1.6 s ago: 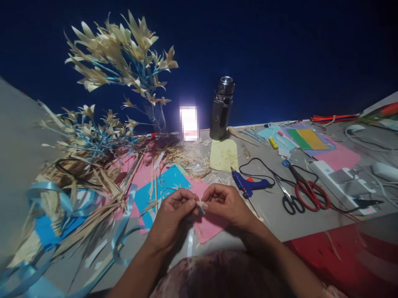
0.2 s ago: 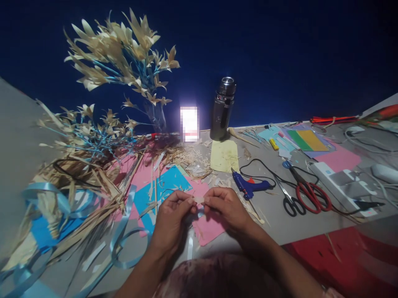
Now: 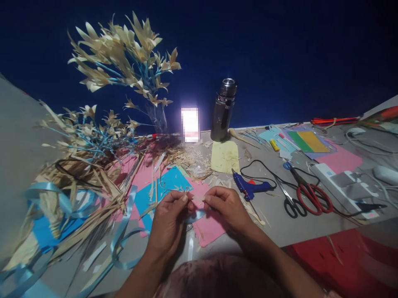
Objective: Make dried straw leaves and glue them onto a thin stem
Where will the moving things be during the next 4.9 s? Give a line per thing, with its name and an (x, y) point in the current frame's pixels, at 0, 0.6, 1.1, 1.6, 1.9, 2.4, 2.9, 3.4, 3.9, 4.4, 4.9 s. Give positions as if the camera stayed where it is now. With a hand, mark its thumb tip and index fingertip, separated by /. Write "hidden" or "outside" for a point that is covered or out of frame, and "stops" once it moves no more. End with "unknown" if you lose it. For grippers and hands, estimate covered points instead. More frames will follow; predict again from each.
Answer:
blue hot glue gun: (248, 187) (248, 187) (248, 187) (248, 187) (248, 187) (248, 187) (248, 187) (248, 187) (246, 187) (245, 186) (234, 203)
thin stem with straw bud: (190, 199) (196, 204) (200, 204) (204, 216) (209, 224) (209, 219) (208, 210) (205, 212) (198, 201) (200, 192) (202, 185)
left hand: (191, 197)/(186, 201) (196, 201)/(191, 203) (200, 205)/(195, 205) (199, 214)/(201, 217) (202, 236)/(206, 229) (203, 218)/(207, 220) (206, 212)/(202, 213) (207, 213)/(202, 216) (201, 201)/(198, 207) (203, 192)/(198, 197) (205, 184)/(201, 188)
right hand: (204, 198)/(205, 206) (200, 209)/(200, 208) (201, 205)/(202, 206) (203, 214)/(204, 215) (206, 223)/(208, 222) (211, 216)/(213, 220) (209, 206)/(209, 210) (206, 207)/(208, 215) (256, 190)/(246, 178) (256, 190)/(247, 180) (245, 214)/(232, 199)

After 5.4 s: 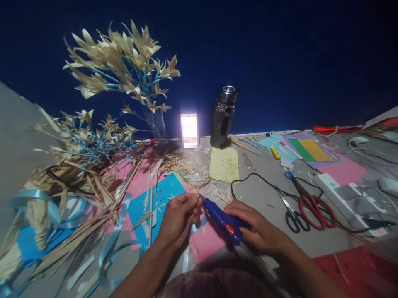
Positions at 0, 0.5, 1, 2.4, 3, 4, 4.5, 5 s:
blue hot glue gun: (223, 220) (222, 223) (225, 224) (241, 205) stops
thin stem with straw bud: (198, 196) (197, 197) (198, 197) (213, 215) (209, 210) (209, 217) (206, 211) (194, 204)
left hand: (202, 196)/(199, 205) (201, 197)/(198, 206) (202, 198)/(200, 205) (213, 216)/(209, 215) (211, 212)/(207, 214) (206, 216)/(205, 224) (210, 215)/(205, 220) (195, 205)/(193, 209)
right hand: (235, 231)/(222, 219) (237, 230)/(223, 219) (239, 233)/(225, 220) (216, 209)/(217, 215) (221, 202)/(219, 202) (217, 216)/(213, 220) (222, 205)/(218, 209) (222, 169)/(222, 173)

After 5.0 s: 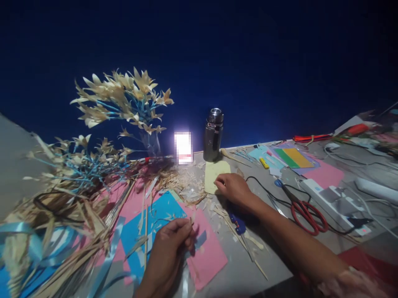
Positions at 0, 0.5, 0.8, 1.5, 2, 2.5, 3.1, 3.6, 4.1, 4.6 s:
thin stem with straw bud: (192, 221) (181, 214) (180, 213) (182, 212) (198, 222) (204, 229) (205, 230) (204, 227) (200, 231) (200, 241)
small dried straw leaf: hidden hidden hidden (197, 221) (206, 234) (207, 224) (207, 219) (206, 221) (203, 235) (203, 244)
left hand: (194, 222)/(191, 226) (182, 215)/(181, 222) (182, 214)/(180, 219) (185, 214)/(182, 217) (205, 226)/(197, 225) (209, 234)/(206, 236) (211, 233)/(209, 237) (207, 230)/(207, 235) (200, 229)/(201, 237) (204, 239)/(203, 245)
right hand: (217, 183)/(217, 186) (203, 169)/(205, 166) (203, 165)/(207, 165) (202, 228)/(205, 232) (216, 233)/(208, 223) (214, 223)/(212, 227) (212, 222)/(211, 228) (212, 223)/(210, 228) (210, 230)/(210, 232) (207, 240)/(207, 243)

